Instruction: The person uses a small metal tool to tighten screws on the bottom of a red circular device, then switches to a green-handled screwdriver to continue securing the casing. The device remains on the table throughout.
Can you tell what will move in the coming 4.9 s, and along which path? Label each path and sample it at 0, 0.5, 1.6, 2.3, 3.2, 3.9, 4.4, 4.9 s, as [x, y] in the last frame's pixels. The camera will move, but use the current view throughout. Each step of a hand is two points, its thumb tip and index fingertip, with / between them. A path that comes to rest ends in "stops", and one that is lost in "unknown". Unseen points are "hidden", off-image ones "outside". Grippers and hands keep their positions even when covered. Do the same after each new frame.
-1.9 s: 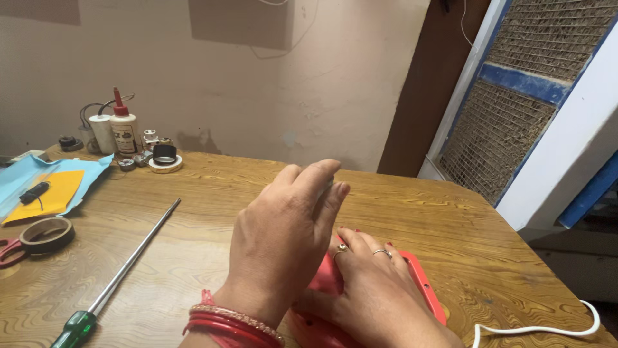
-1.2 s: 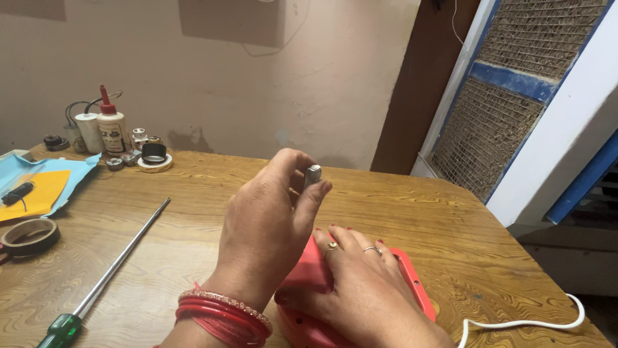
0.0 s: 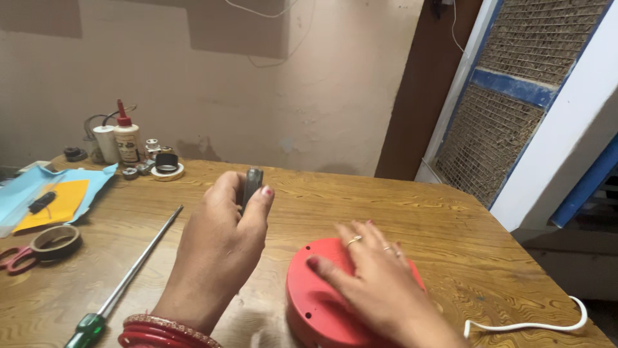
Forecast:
small metal tester screwdriver: [250, 193] [265, 272] [272, 232] [231, 196] [255, 197] [268, 207] [272, 209] [274, 211]
red circular device with white cord: [351, 292] [351, 295] [322, 288] [324, 286] [320, 283] stops
left hand: [265, 189]/[252, 209] [286, 268]/[284, 277] [286, 228]/[287, 234] [239, 174]/[236, 182] [261, 185]/[244, 157] [272, 191]/[261, 168] [269, 182]/[270, 180] [270, 184]/[270, 164]
right hand: [314, 264]/[344, 223] [350, 261]/[377, 234] [340, 298]/[382, 314] [305, 278]/[333, 218] [286, 302]/[313, 242] [283, 299]/[306, 240] stops

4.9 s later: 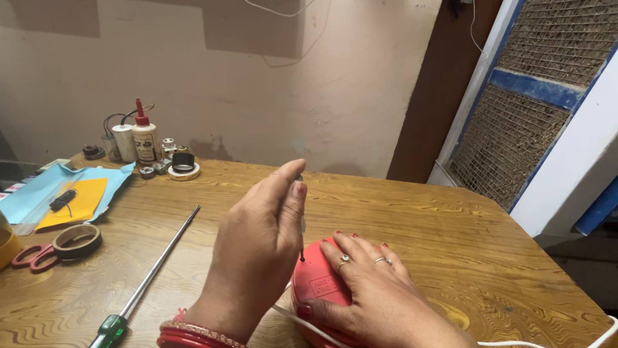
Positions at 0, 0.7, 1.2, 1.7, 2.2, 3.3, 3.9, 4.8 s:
small metal tester screwdriver: [301, 218] [303, 197] [306, 195] [308, 194] [314, 195] [319, 192] [300, 193] [312, 186]
left hand: [298, 191]/[296, 170] [321, 194]/[311, 175] [317, 195]/[320, 169] [319, 190]/[315, 175] [331, 188]/[315, 180] [332, 190]/[321, 175] [316, 184]/[292, 180] [313, 183]/[310, 167]

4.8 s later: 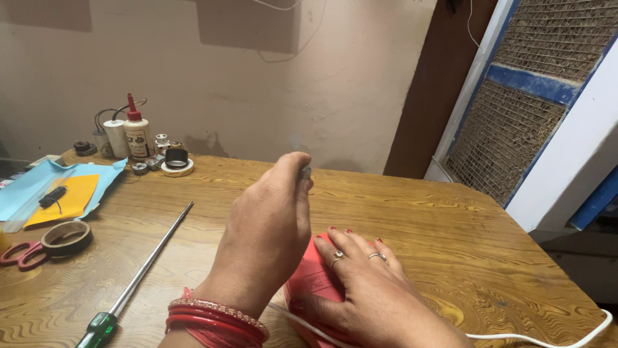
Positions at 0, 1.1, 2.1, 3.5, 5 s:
left hand: [306, 175]/[303, 160] [312, 186]/[310, 165] [315, 181]/[305, 160] [317, 177]/[295, 174] [324, 182]/[300, 157]

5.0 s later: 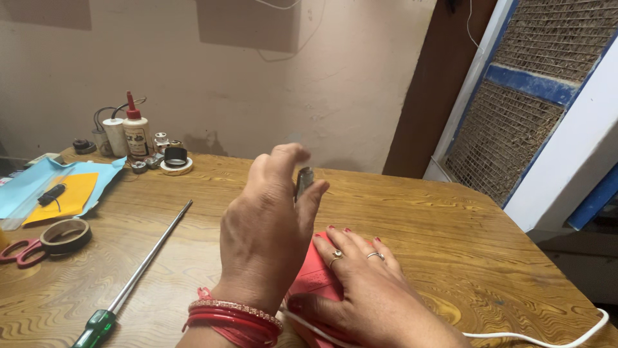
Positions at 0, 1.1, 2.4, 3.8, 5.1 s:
small metal tester screwdriver: [303, 187] [303, 185] [308, 182] hidden [300, 174]
left hand: [325, 180]/[301, 155] [323, 179]/[308, 156] [314, 183]/[314, 157] [330, 188]/[317, 161] [303, 177]/[297, 146]

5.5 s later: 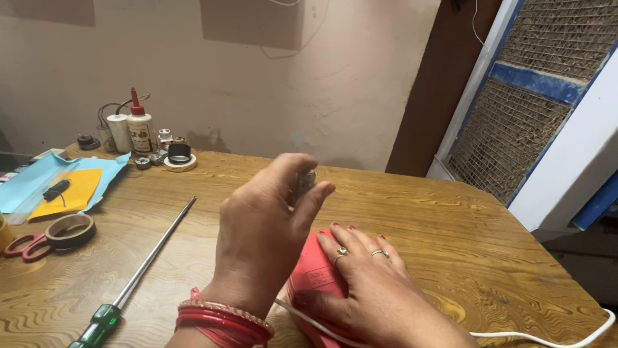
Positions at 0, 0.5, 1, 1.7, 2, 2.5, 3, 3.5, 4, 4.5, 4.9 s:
small metal tester screwdriver: [305, 186] [311, 180] [308, 187] [304, 196] [299, 183] [312, 189] [310, 181] [306, 200] [330, 188] [319, 178] [320, 178]
left hand: [330, 184]/[309, 160] [316, 178]/[312, 155] [323, 182]/[317, 179] [324, 187]/[312, 166] [304, 186]/[299, 145] [329, 189]/[313, 170] [323, 184]/[309, 170] [333, 182]/[319, 187] [326, 187]/[324, 181] [323, 189]/[318, 159] [321, 180]/[315, 155]

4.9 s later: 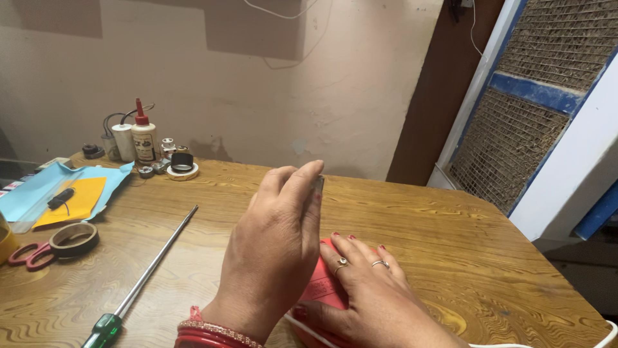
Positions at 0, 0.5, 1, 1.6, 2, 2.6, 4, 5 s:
small metal tester screwdriver: [319, 189] [318, 195] [328, 189] [319, 205] [327, 205] [321, 205] [243, 187] [273, 224]
red circular device with white cord: [340, 292] [338, 293] [340, 293] [339, 294] [339, 295] [339, 295] [349, 300] [335, 262]
left hand: [320, 192]/[314, 167] [335, 193]/[308, 181] [327, 194]/[330, 162] [340, 206]/[317, 195] [336, 199]/[330, 177] [346, 202]/[324, 203] [261, 185]/[251, 205] [293, 226]/[282, 230]
right hand: [305, 308]/[324, 247] [299, 311]/[327, 240] [306, 293]/[316, 242] [301, 314]/[319, 236] [303, 301]/[318, 241] [297, 306]/[311, 242] [356, 271]/[372, 245] [352, 261]/[369, 234]

